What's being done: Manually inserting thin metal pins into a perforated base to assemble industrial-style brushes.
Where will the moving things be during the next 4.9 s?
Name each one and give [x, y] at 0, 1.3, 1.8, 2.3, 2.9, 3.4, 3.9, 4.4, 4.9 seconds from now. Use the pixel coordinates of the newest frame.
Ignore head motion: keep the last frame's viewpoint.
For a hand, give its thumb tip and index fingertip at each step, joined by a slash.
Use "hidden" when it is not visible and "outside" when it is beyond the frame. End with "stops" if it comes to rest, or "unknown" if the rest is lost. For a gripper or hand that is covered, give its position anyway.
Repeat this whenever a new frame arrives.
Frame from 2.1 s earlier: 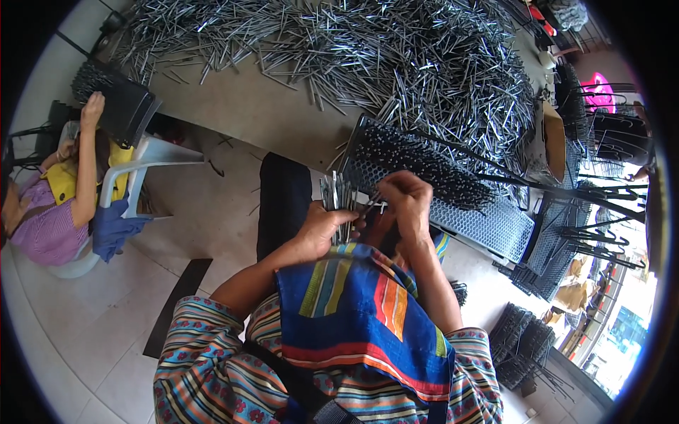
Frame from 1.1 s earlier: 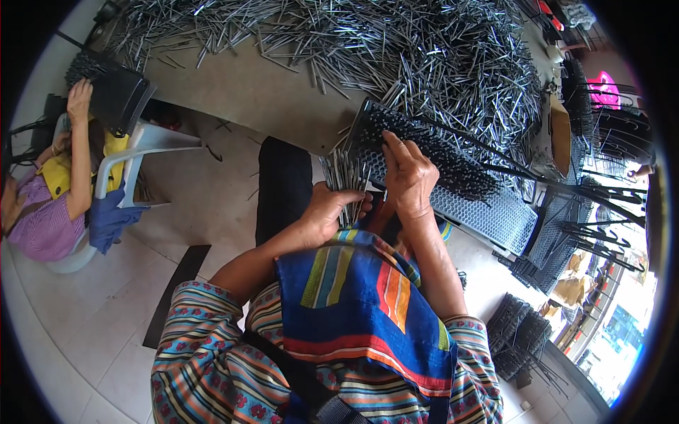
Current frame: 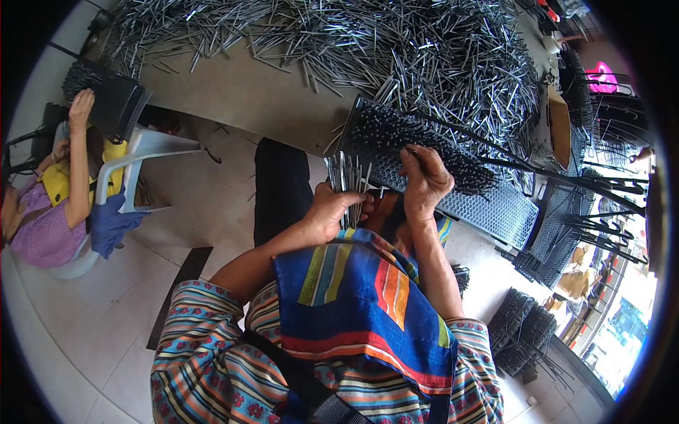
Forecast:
left hand: [366, 198]/[368, 191] [369, 197]/[371, 191] [371, 198]/[374, 195] [380, 203]/[381, 195] [371, 208]/[375, 199] [374, 203]/[376, 198] [378, 200]/[380, 196] [369, 206]/[372, 197] [371, 203]/[374, 197]
right hand: [406, 152]/[408, 149] [417, 162]/[419, 158] [405, 161]/[407, 155] [380, 191]/[381, 189] [429, 169]/[433, 165] [416, 167]/[419, 161] [410, 170]/[409, 157] [398, 175]/[394, 164] [414, 166]/[419, 162]

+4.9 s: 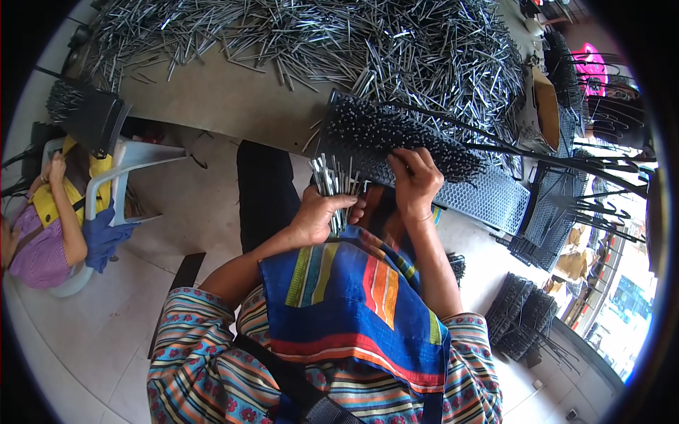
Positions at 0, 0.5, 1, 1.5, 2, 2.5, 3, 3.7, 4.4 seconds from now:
bundle of metal pins: [336, 187] [343, 183] [339, 191] [344, 204] [345, 195] [324, 190] [315, 189] [309, 185] [309, 184]
left hand: [354, 197]/[358, 191] [362, 195]/[363, 188] [357, 196]/[358, 190] [353, 224]/[357, 214] [357, 211]/[362, 204] [346, 196]/[347, 192] [331, 195]/[334, 194] [327, 190]/[332, 186] [328, 192]/[331, 185]
right hand: [396, 156]/[400, 152] [390, 155]/[389, 146] [397, 182]/[398, 182] [421, 168]/[423, 163] [408, 163]/[409, 160] [370, 180]/[372, 183] [348, 139]/[352, 136] [341, 140]/[342, 136] [330, 135]/[339, 134]

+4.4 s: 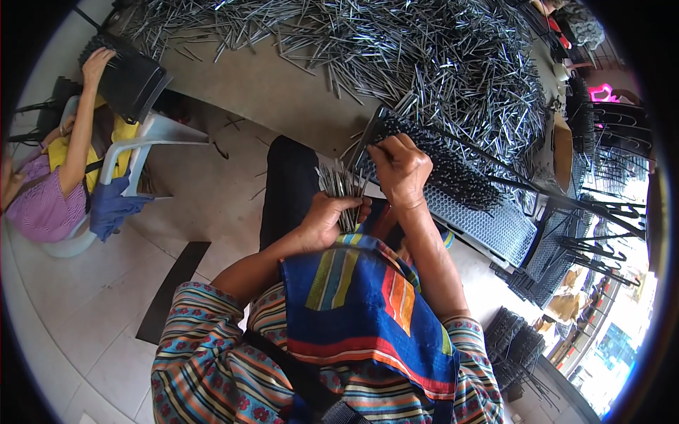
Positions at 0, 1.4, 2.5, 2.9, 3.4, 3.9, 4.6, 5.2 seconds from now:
bundle of metal pins: [343, 191] [350, 194] [352, 195] [360, 216] [358, 200] [361, 202] [366, 199] [368, 197]
left hand: [360, 202]/[363, 196] [368, 202]/[371, 202] [374, 201]/[377, 197] [368, 233]/[374, 225] [372, 210]/[375, 207] [381, 214]/[383, 209] [382, 213]/[385, 206] [384, 209]/[388, 201]
right hand: [375, 149]/[383, 150] [404, 162]/[407, 158] [401, 184]/[401, 183] [415, 167]/[418, 164] [406, 168]/[406, 162] [412, 191]/[412, 192] [418, 177]/[420, 171] [416, 178]/[416, 168]

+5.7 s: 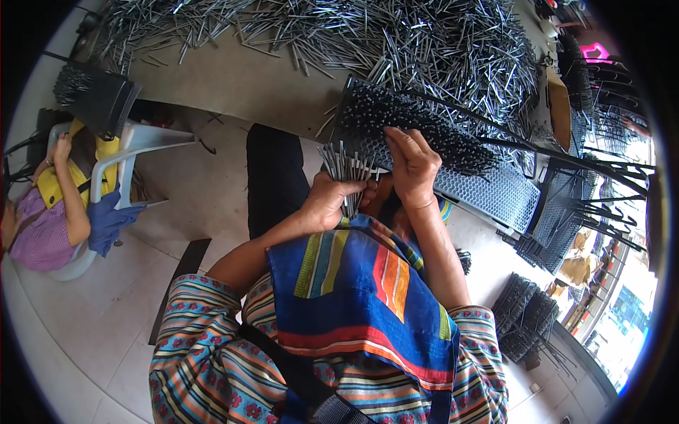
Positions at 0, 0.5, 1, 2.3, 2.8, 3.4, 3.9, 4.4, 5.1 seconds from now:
bundle of metal pins: [348, 174] [350, 172] [346, 181] [354, 181] [349, 199] [355, 202] [364, 188] stops
left hand: [366, 186]/[369, 176] [368, 183]/[371, 172] [364, 189]/[368, 182] [375, 188]/[380, 186] [362, 211]/[366, 200] [360, 220]/[367, 213] [381, 203]/[385, 198] [381, 194]/[385, 192] [379, 194]/[383, 188]
right hand: [393, 140]/[390, 128] [390, 140]/[385, 126] [407, 160]/[408, 159] [388, 172]/[391, 173] [376, 190]/[374, 190] [435, 176]/[432, 176] [435, 164]/[437, 161] [421, 151]/[423, 145] [425, 175]/[424, 177]

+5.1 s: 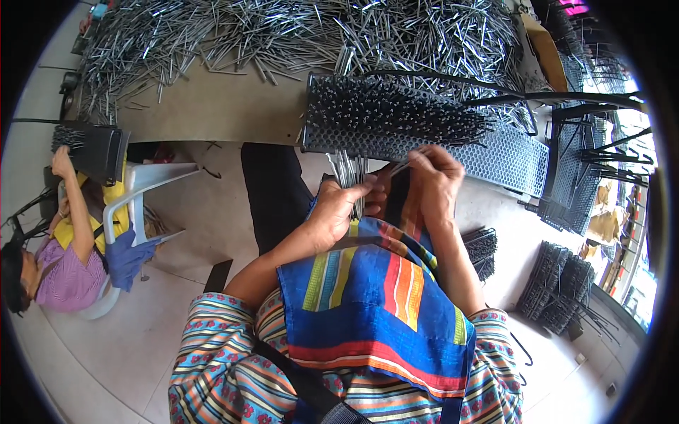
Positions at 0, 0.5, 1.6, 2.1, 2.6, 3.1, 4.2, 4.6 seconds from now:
right hand: [412, 155]/[412, 157] [417, 137]/[422, 133] [419, 142]/[421, 136] [413, 138]/[416, 131] [418, 142]/[421, 136] [409, 137]/[409, 128] [420, 135]/[420, 128] [417, 138]/[420, 134]

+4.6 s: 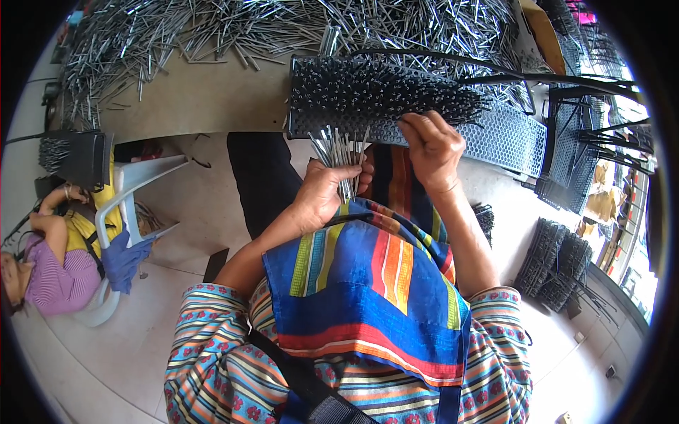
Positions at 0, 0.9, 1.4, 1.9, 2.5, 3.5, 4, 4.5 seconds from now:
bundle of metal pins: [341, 158] [338, 159] [341, 156] [334, 161] [305, 187] [309, 185] [311, 185] hidden
left hand: [359, 168]/[363, 159] [356, 169]/[362, 159] [359, 168]/[365, 158] [353, 185]/[358, 182] [326, 196]/[332, 198] [324, 194]/[329, 188] [330, 194]/[333, 190] [156, 167]/[161, 161]
right hand: [408, 119]/[411, 115] [402, 117]/[403, 111] [399, 127]/[407, 116] [368, 140]/[373, 146] [367, 163]/[368, 163] [363, 178]/[361, 178] [364, 177]/[362, 178] [365, 180]/[367, 184]

